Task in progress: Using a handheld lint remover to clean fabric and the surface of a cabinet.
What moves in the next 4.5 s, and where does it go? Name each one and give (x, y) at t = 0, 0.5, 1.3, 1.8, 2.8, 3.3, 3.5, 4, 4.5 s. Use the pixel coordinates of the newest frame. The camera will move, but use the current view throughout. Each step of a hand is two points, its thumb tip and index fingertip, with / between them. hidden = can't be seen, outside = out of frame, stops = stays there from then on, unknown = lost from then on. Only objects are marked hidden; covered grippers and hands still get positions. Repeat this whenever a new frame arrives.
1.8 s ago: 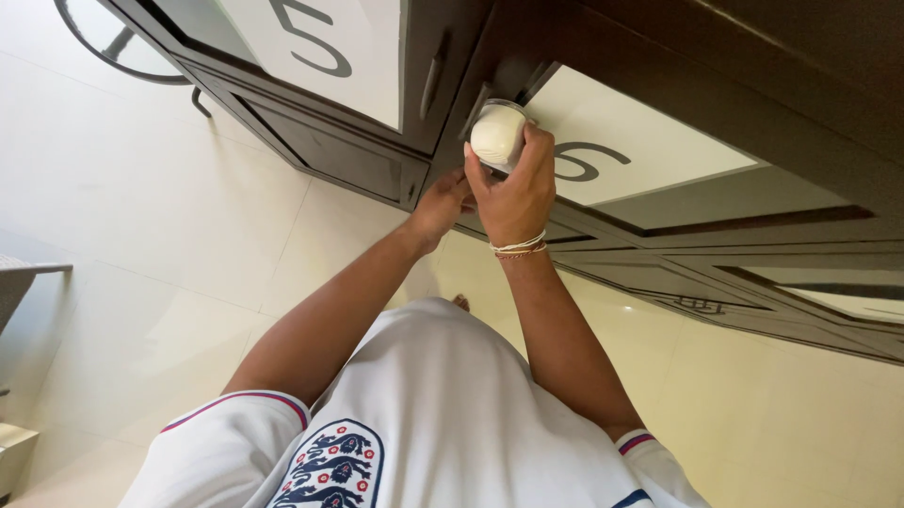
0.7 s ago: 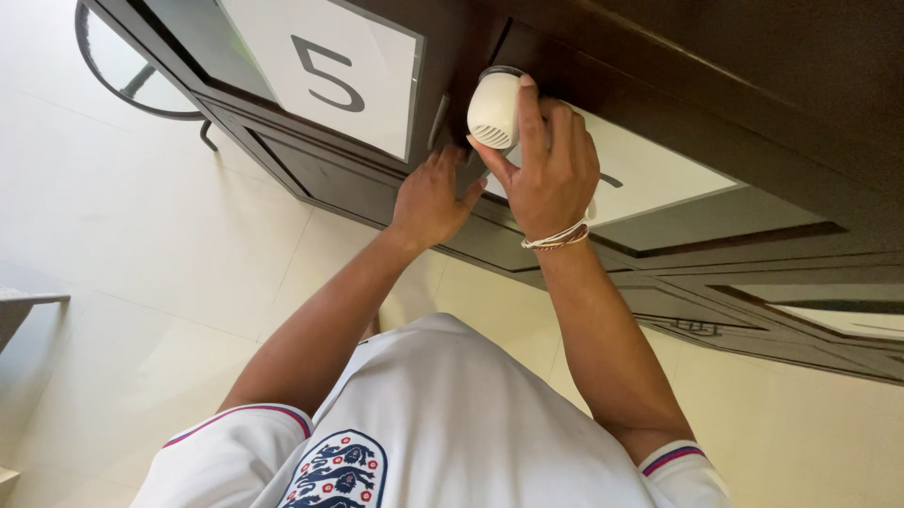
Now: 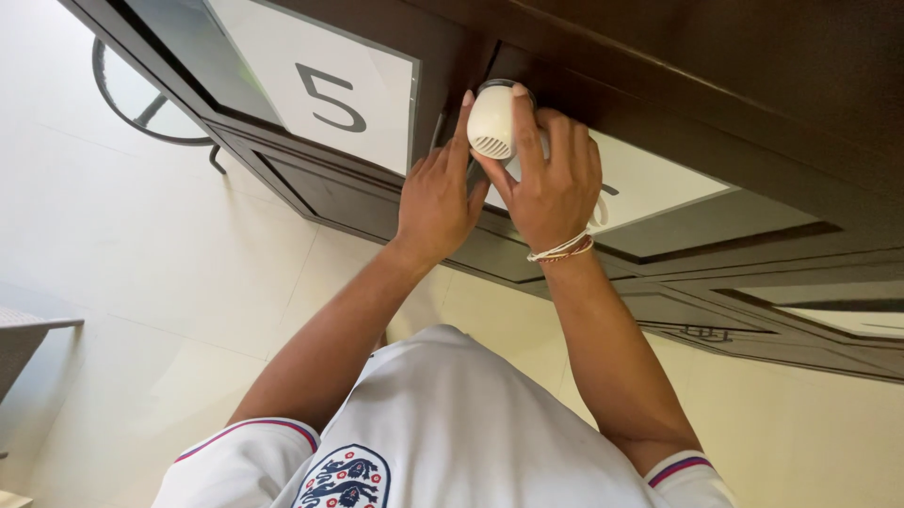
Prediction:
white handheld lint remover: (500, 124) (501, 117) (506, 106) (511, 113) (545, 124) (562, 127) (569, 129) (588, 135) (606, 142)
left hand: (484, 184)/(460, 101) (474, 176)/(472, 154) (472, 171)/(470, 146) (469, 170)/(466, 148) (464, 164)/(451, 101) (464, 167)/(445, 101) (487, 158)/(471, 100) (537, 165)/(545, 89) (539, 164)/(542, 88)
right hand: (474, 143)/(521, 88) (469, 139)/(526, 84) (470, 129)/(534, 71) (475, 134)/(539, 76) (505, 146)/(578, 90) (519, 149)/(596, 94) (528, 151)/(603, 97) (542, 154)/(625, 102) (557, 158)/(645, 114)

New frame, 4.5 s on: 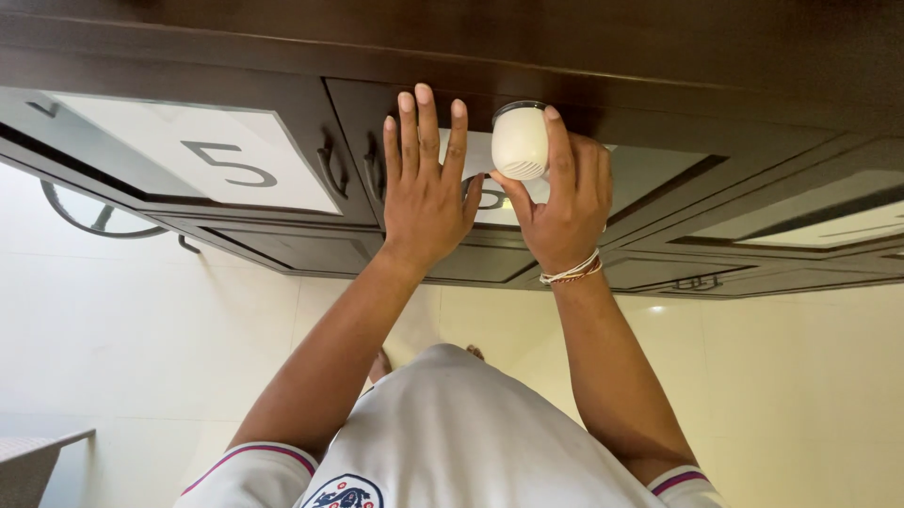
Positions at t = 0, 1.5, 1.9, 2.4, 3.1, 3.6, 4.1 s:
white handheld lint remover: (525, 145) (549, 143) (560, 142) (583, 143) (605, 140) (684, 129) (663, 123)
left hand: (482, 173)/(457, 105) (492, 181)/(483, 113) (492, 180)/(490, 115) (498, 181)/(504, 121) (502, 183)/(512, 126) (505, 191)/(517, 134) (497, 186)/(509, 126)
right hand: (486, 169)/(552, 112) (506, 166)/(581, 114) (515, 164)/(595, 110) (538, 163)/(620, 117) (565, 156)/(645, 116) (656, 146)/(726, 122) (623, 145)/(707, 111)

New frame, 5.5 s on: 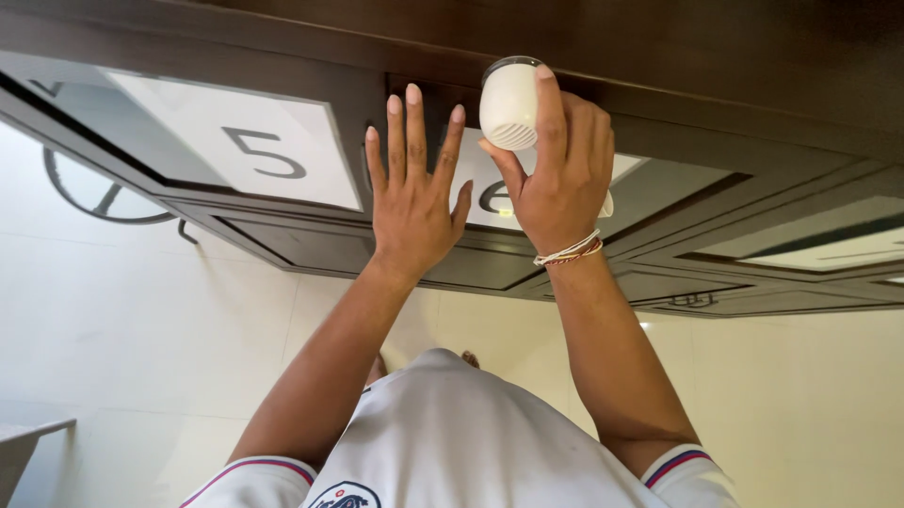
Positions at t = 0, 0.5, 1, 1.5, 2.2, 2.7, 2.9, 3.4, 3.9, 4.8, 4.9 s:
white handheld lint remover: (517, 109) (463, 100) (468, 124) (460, 271) (450, 265) (447, 257) (447, 258) (445, 256) (445, 254) (454, 254) (454, 255)
left hand: (468, 178)/(456, 109) (445, 180)/(411, 134) (412, 191)/(393, 155) (445, 267)/(457, 263) (437, 256)/(444, 262) (426, 251)/(428, 247) (428, 251)/(426, 245) (424, 246)/(429, 246) (423, 244)/(430, 245) (434, 243)/(438, 245) (435, 243)/(441, 247)
right hand: (475, 137)/(547, 71) (437, 136)/(481, 68) (450, 152)/(488, 95) (444, 296)/(446, 257) (476, 265)/(471, 264) (472, 253)/(475, 248) (472, 254)/(475, 247) (469, 254)/(471, 251) (471, 251)/(474, 245) (480, 251)/(489, 245) (480, 250)/(483, 245)

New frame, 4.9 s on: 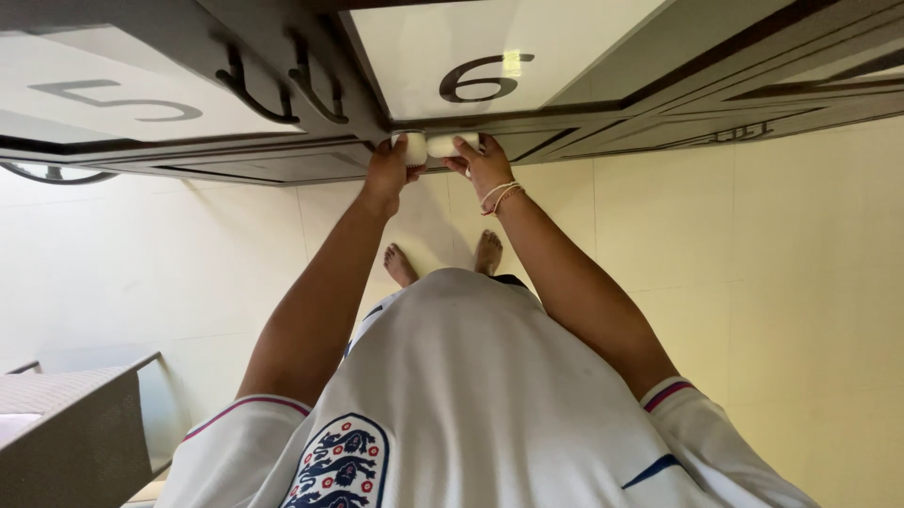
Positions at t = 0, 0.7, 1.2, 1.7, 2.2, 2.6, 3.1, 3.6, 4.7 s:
white handheld lint remover: (428, 147) (435, 144) (443, 145) (454, 146) (467, 143) (468, 143) (479, 141) (493, 137) (567, 165)
left hand: (403, 134)/(413, 139) (407, 134)/(417, 137) (417, 132)/(427, 140) (429, 134)/(437, 141) (440, 128)/(449, 137) (443, 133)/(451, 140) (451, 130)/(459, 137) (465, 129)/(472, 137) (536, 151)/(525, 152)
right hand: (457, 137)/(463, 131) (464, 134)/(465, 132) (471, 134)/(477, 130) (483, 136)/(486, 136) (496, 132)/(501, 134) (496, 132)/(505, 127) (505, 129)/(520, 122) (521, 121)/(528, 119) (609, 162)/(614, 151)

